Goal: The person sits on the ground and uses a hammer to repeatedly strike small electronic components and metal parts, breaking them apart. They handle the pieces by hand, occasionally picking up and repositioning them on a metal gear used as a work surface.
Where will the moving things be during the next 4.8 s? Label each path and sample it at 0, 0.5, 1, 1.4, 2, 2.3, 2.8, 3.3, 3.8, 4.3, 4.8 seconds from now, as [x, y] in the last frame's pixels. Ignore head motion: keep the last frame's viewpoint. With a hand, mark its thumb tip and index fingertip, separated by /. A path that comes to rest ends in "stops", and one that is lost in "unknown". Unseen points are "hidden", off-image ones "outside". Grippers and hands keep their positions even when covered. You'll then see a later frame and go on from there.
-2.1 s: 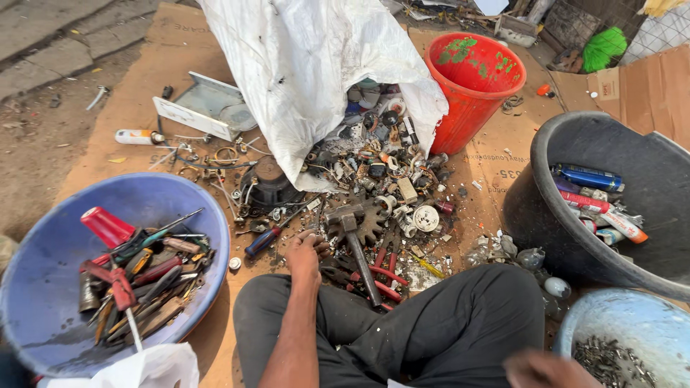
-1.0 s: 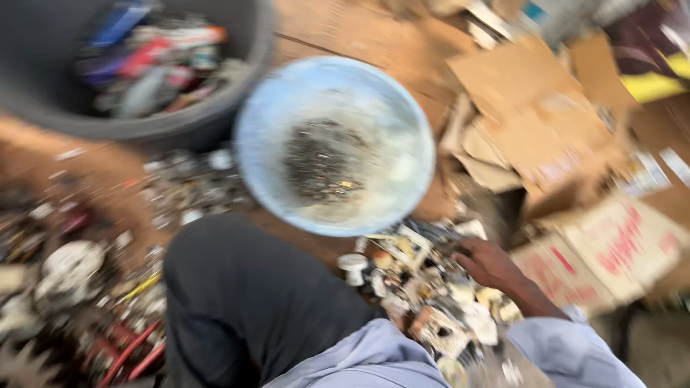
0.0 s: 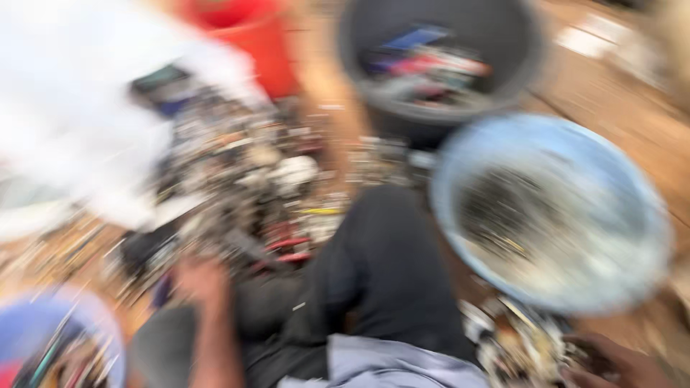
metal hammer: [197, 268] [197, 268] [197, 268] [197, 268] [197, 268] [197, 268] [197, 268] [197, 268] [198, 263] [198, 259] [199, 254]
brass ring component: hidden hidden hidden hidden hidden hidden hidden hidden hidden [184, 140] [157, 284]
left hand: [220, 242]/[210, 235] outside/[48, 386] [91, 362]/[88, 354] [100, 350]/[90, 348] [120, 333]/[106, 333] [131, 325]/[123, 323] [130, 300]/[114, 302] [191, 201]/[180, 196] [213, 158]/[212, 158] [178, 154]/[187, 148] [141, 293]/[145, 282]
right hand: [553, 359]/[551, 326] [243, 293]/[243, 282] [229, 285]/[232, 276] [262, 309]/[266, 298] [276, 331]/[274, 310] [271, 333]/[276, 311] [263, 324]/[262, 303] [268, 204]/[268, 191] [269, 244]/[260, 232] [266, 241]/[255, 231] [239, 270]/[243, 250]

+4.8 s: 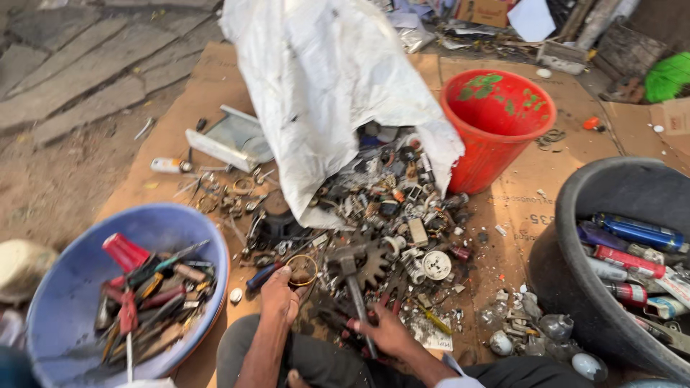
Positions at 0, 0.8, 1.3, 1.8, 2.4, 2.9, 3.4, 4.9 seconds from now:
metal hammer: [355, 289] [352, 271] [387, 285] [381, 259] [365, 252] [358, 275] [371, 255] [378, 269]
brass ring component: [301, 269] [331, 271] [332, 269] [333, 269] [333, 268] [333, 268] [333, 266] [339, 271]
left hand: [289, 265]/[296, 260] [317, 265]/[319, 268] [319, 264]/[318, 269] [320, 263]/[319, 267] [321, 262]/[320, 266] [324, 263]/[317, 268] [325, 263]/[320, 262] [326, 270]/[324, 261]
right hand: [357, 321]/[367, 305] [362, 304]/[368, 306] [375, 304]/[371, 300] [382, 291]/[377, 291] [377, 290]/[377, 283] [369, 295]/[380, 308] [382, 293]/[379, 292] [375, 295]/[373, 295]

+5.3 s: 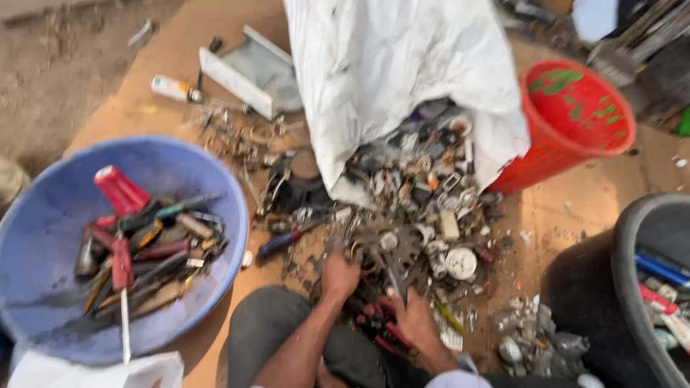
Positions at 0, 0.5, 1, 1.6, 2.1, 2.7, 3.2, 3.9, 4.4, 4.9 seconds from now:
metal hammer: [390, 269] [545, 301] [404, 271] [398, 277] [427, 269] [404, 277] [476, 324] [505, 317] [441, 265] [406, 273]
right hand: [394, 293]/[400, 299] [472, 321]/[456, 309] [407, 299]/[409, 310] [397, 297]/[404, 303] [421, 308]/[420, 305] [403, 306]/[404, 322] [448, 335]/[438, 304] [445, 321]/[440, 305] [436, 308]/[425, 313] [406, 296]/[415, 308]

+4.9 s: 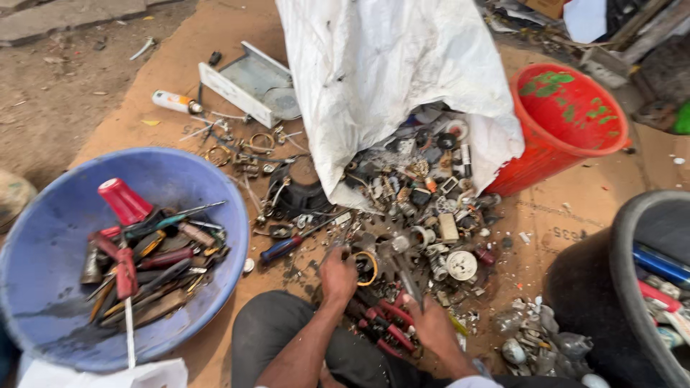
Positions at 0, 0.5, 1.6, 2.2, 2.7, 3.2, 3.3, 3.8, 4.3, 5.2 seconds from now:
metal hammer: [405, 274] [424, 259] [421, 279] [410, 285] stops
brass ring component: [363, 267] [367, 262] [363, 260] [368, 258] [395, 308] [391, 320] [389, 320] [396, 301] outside hidden
left hand: [349, 257]/[346, 247] [352, 261]/[353, 257] [351, 254]/[350, 256] [356, 248]/[361, 248] [385, 295]/[389, 294] [382, 305]/[385, 304] [381, 306]/[385, 305] [367, 287]/[375, 293] [329, 255]/[331, 255] [357, 261]/[356, 261]
right hand: [406, 298]/[415, 309] [424, 296]/[418, 306] [404, 296]/[408, 294] [409, 300]/[406, 314] [415, 301]/[407, 306] [414, 305]/[407, 317] [411, 307]/[405, 317] [413, 298]/[406, 298] [470, 291]/[465, 286] [441, 197]/[432, 195]

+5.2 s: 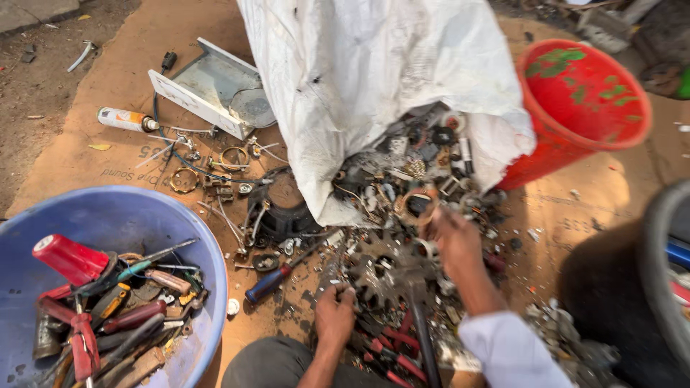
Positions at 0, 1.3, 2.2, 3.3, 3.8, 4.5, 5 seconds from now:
metal hammer: [417, 302] [417, 302] outside [416, 289] [399, 305] outside [407, 282]
copper-colored ring component with dark core: [417, 206] [359, 299] [357, 284] [358, 277] stops
left hand: [349, 290]/[349, 288] [347, 297]/[353, 301] [349, 283]/[353, 291] [349, 280]/[351, 286] stops
right hand: [435, 213]/[424, 210] [388, 324]/[386, 314] [464, 383]/[464, 358] [416, 319]/[418, 324] [396, 324]/[406, 322] [514, 382]/[498, 354] [406, 311]/[409, 321]

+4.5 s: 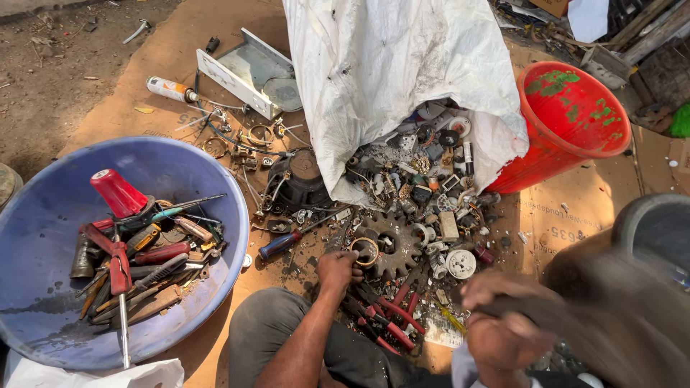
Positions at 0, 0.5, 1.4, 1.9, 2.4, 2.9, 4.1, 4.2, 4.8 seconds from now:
metal hammer: [577, 318] [409, 253] [540, 294] [406, 264] [428, 257] [497, 278] [420, 268] [430, 253] [399, 261]
copper-colored ring component with dark core: [364, 251] [361, 249] [362, 248] [361, 251] [376, 260] [370, 254] [364, 253] [362, 251] [361, 244]
right hand: [493, 313]/[483, 293] [405, 277]/[406, 289] [463, 304]/[453, 285] [405, 280]/[408, 294] [428, 291]/[417, 305] [463, 313]/[451, 306] [413, 285]/[420, 297] [428, 285]/[429, 296] [398, 287]/[399, 299]

